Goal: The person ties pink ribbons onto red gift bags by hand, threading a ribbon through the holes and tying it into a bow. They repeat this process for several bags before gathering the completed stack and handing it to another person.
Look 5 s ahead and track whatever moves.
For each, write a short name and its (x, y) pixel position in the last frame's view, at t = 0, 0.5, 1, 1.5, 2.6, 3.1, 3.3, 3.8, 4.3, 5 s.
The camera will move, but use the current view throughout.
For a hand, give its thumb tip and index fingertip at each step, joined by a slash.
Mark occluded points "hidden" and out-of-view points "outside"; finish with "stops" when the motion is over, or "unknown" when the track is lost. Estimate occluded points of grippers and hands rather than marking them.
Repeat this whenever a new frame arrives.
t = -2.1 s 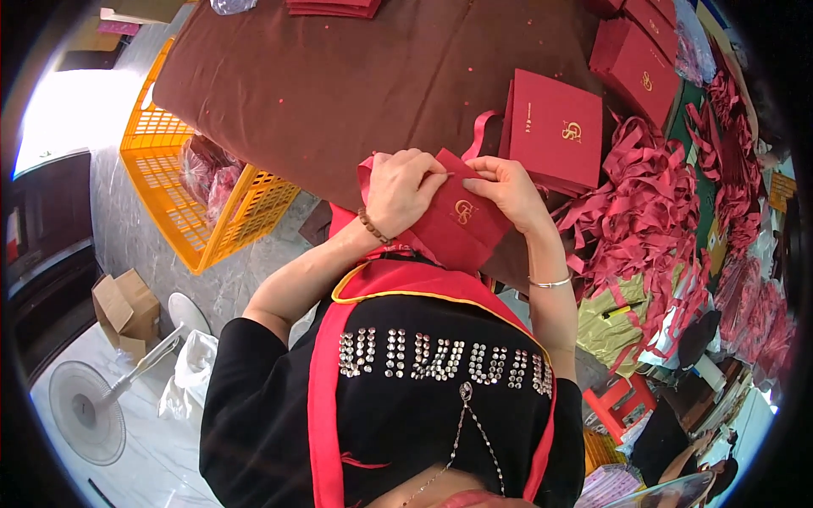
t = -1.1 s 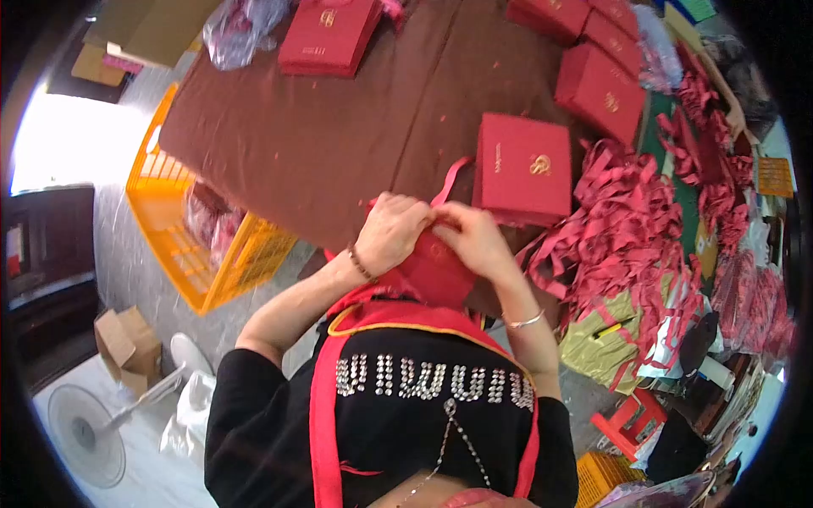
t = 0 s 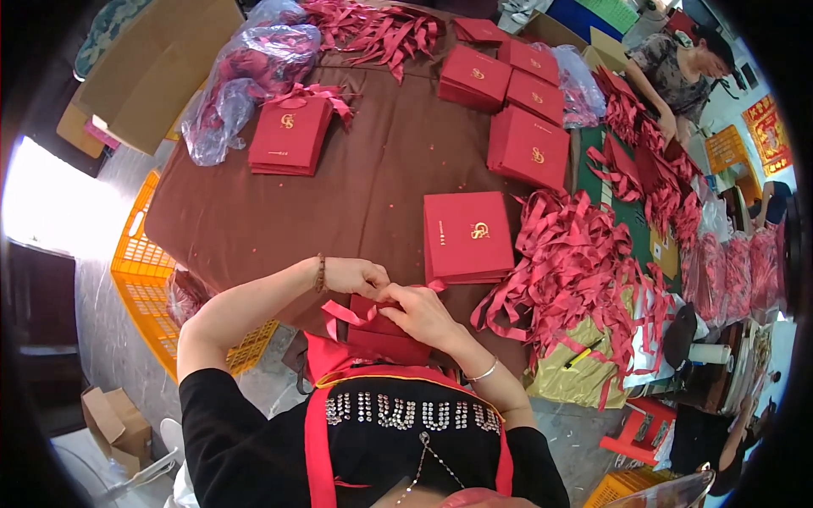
red gift bag with gold logo: (385, 331) (392, 323) (403, 322) (398, 320) (412, 326) (421, 328) (424, 329) stops
pink ribbon: (343, 312) (375, 262) (375, 285) (377, 275) (371, 293) (374, 291) (376, 292) stops
left hand: (378, 300)/(375, 301) (361, 220)/(359, 213) (385, 362)/(399, 355) (371, 299)/(382, 291) (407, 320)/(408, 311) (419, 315)/(417, 311) (422, 309)/(419, 307) stops
right hand: (384, 310)/(383, 297) (400, 291)/(397, 280) (497, 504)/(499, 499) (489, 507)/(495, 507) (442, 307)/(442, 298) (442, 315)/(446, 305) (442, 316)/(444, 306) (440, 317)/(441, 308) (444, 315)/(442, 309) (435, 316)/(441, 309)

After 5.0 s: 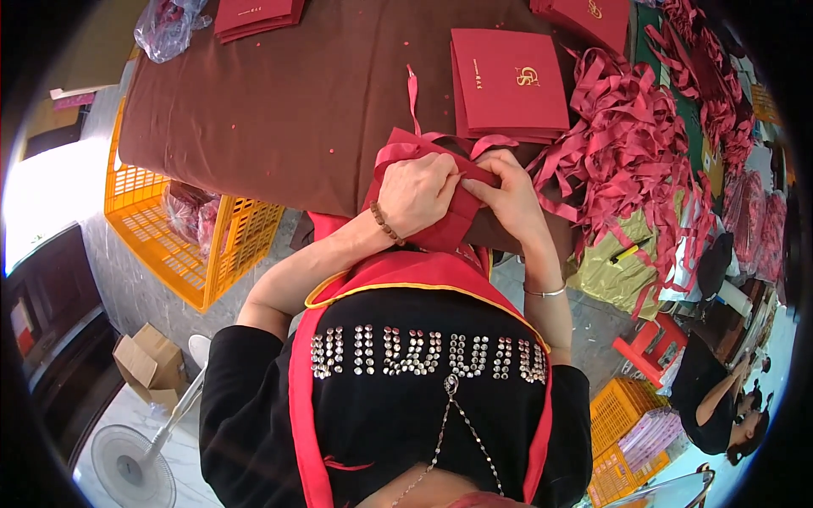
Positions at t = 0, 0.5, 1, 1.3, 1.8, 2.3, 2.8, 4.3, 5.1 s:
red gift bag with gold logo: (453, 210) (458, 216) (447, 218) (410, 215) (411, 215) (403, 201) (385, 201) outside outside
pink ribbon: (396, 151) (398, 149) (382, 156) (409, 199) (416, 190) (415, 179) (411, 160) outside outside
red gift bag with gold logo: (509, 79) (509, 79) (509, 79) (509, 79) (509, 79) (509, 79) (509, 79) (509, 79) (489, 98)
left hand: (455, 176)/(448, 173) (459, 174)/(451, 173) (452, 180)/(458, 172) (444, 158)/(437, 153) (455, 160)/(447, 157) (418, 108)/(416, 102) (421, 69)/(421, 72) outside (447, 73)/(432, 54)
right hand: (466, 185)/(473, 176) (468, 188)/(475, 177) (465, 192)/(471, 179) (457, 188)/(461, 174) (454, 187)/(457, 179) (454, 191)/(458, 179) (436, 185)/(439, 171) (575, 185)/(581, 174) (529, 145)/(554, 120)

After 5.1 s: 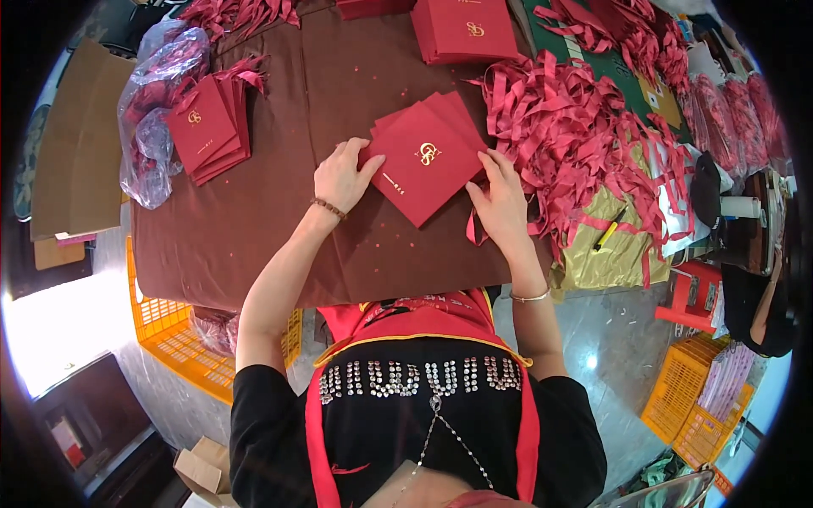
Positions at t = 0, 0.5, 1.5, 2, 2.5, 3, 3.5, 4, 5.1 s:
red gift bag with gold logo: (420, 161) (424, 236) (422, 263) (419, 259) (413, 259) stops
pink ribbon: hidden hidden (494, 195) (334, 207) (301, 213) (329, 206) (331, 215) stops
left hand: (380, 155)/(364, 142) (388, 258)/(361, 209) (467, 193)/(484, 179) (271, 192)/(269, 179) (240, 201)/(224, 179) (362, 252)/(366, 239) (385, 259)/(384, 249) (390, 248)/(391, 242) (394, 242)/(394, 235)
right hand: (472, 185)/(484, 152) (486, 210)/(475, 190) (447, 252)/(454, 227) (455, 241)/(459, 221) (442, 230)/(439, 219) (429, 232)/(428, 218) (431, 235)/(428, 224) (430, 241)/(420, 228) (428, 247)/(414, 236)

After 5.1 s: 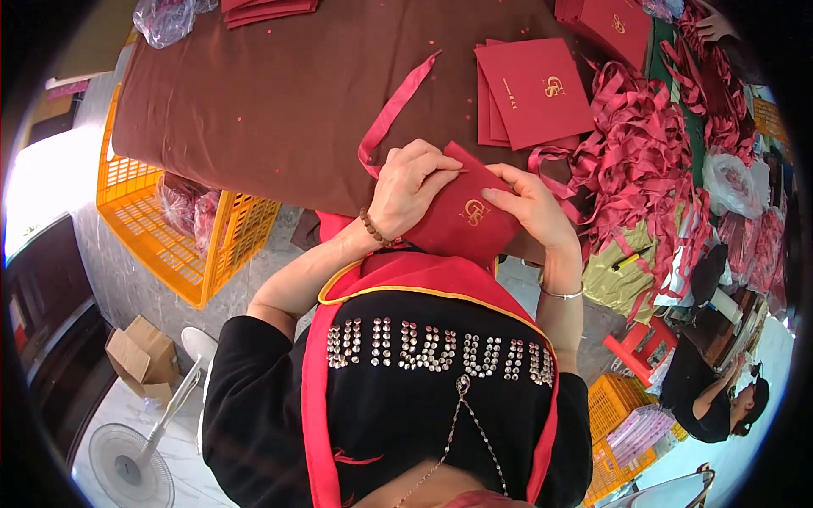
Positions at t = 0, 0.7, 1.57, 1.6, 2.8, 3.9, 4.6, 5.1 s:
red gift bag with gold logo: (466, 208) (465, 208) (462, 206) (461, 206) (456, 214) (446, 213) (447, 204) (448, 203)
pink ribbon: (391, 110) (392, 107) (393, 104) (393, 104) (420, 84) (384, 168) (419, 131) (410, 103)
left hand: (450, 174)/(453, 166) (438, 165)/(441, 158) (444, 169)/(448, 161) (445, 169)/(449, 161) (459, 164)/(455, 162) (459, 171)/(446, 171) (432, 97)/(408, 86) (379, 37)/(376, 40)
right hand: (484, 195)/(471, 176) (493, 193)/(476, 175) (493, 181)/(471, 167) (490, 181)/(469, 168) (476, 186)/(470, 162) (470, 193)/(471, 179) (476, 175)/(474, 156) (477, 172)/(474, 154)

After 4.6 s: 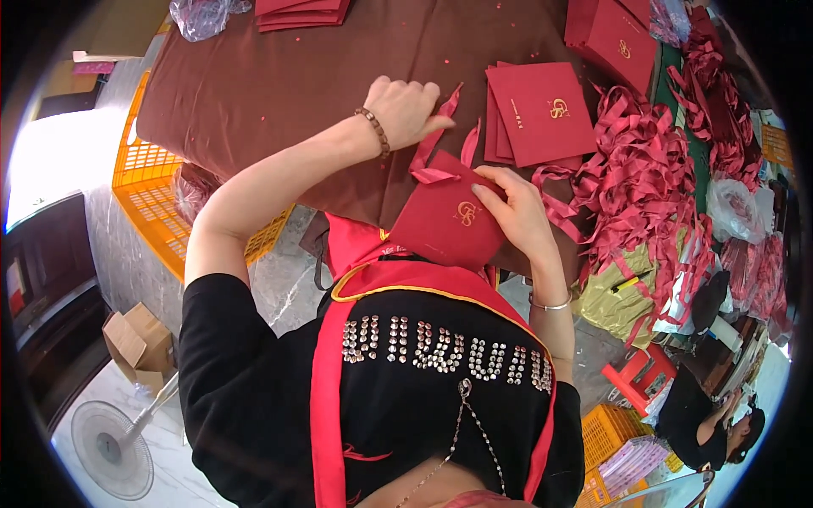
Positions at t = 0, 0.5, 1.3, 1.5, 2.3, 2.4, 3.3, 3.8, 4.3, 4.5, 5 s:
red gift bag with gold logo: (451, 216) (453, 216) (456, 221) (453, 221) (457, 220) (455, 219) (458, 220) (453, 223) (428, 221) (418, 221) (416, 220)
pink ribbon: (429, 145) (422, 116) (472, 143) (471, 143) (465, 143) (464, 143) (462, 139) (462, 145) (409, 196) (405, 199) (406, 204)
left hand: (443, 113)/(422, 102) (396, 53)/(394, 55) (475, 170)/(477, 165) (470, 170)/(474, 166) (463, 201)/(467, 195) (462, 200)/(466, 193) (473, 197)/(468, 196) (461, 209)/(471, 203) (454, 173)/(450, 176) (451, 176)/(445, 179) (452, 188)/(440, 196)
right hand: (480, 189)/(479, 172) (482, 187)/(480, 170) (513, 196)/(508, 186) (511, 214)/(512, 204) (495, 200)/(499, 203) (493, 201)/(497, 203) (492, 201)/(492, 201) (482, 212)/(484, 206) (445, 206)/(458, 191) (438, 204)/(457, 193) (439, 204)/(463, 196)

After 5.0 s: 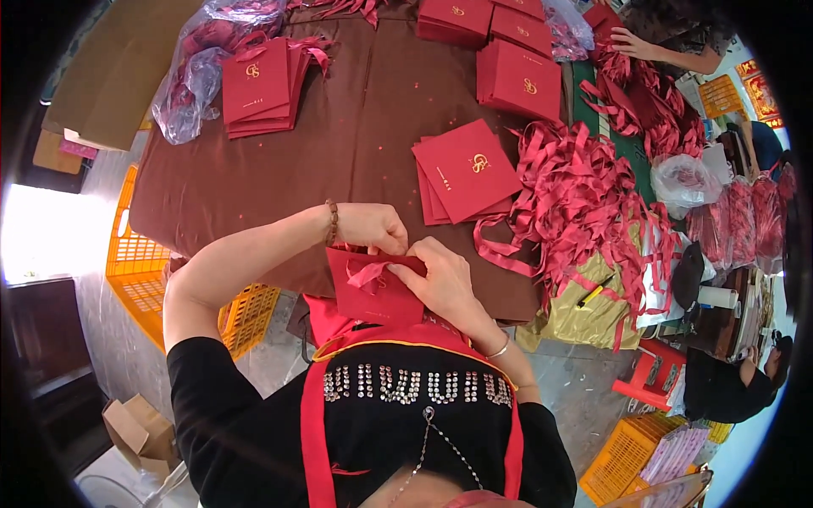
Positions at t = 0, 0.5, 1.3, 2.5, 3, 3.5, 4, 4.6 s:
red gift bag with gold logo: (376, 287) (375, 288) (382, 280) (375, 285) (362, 271) (377, 281) (409, 278) (414, 290)
pink ribbon: (366, 274) (367, 281) (397, 197) (401, 247) (344, 212) (362, 222) (369, 220) (378, 222)
left hand: (401, 255)/(393, 263) (398, 257)/(392, 265) (388, 147)/(389, 153) (408, 222)/(403, 232) (349, 160)/(362, 167) (375, 199)/(388, 190) (365, 197)/(373, 181) (373, 196)/(383, 184)
right hand: (393, 269)/(412, 259) (387, 266)/(412, 262) (407, 265)/(415, 259) (402, 268)/(411, 261) (392, 268)/(401, 256) (405, 253)/(396, 229) (370, 257)/(372, 239) (377, 271)/(377, 250)

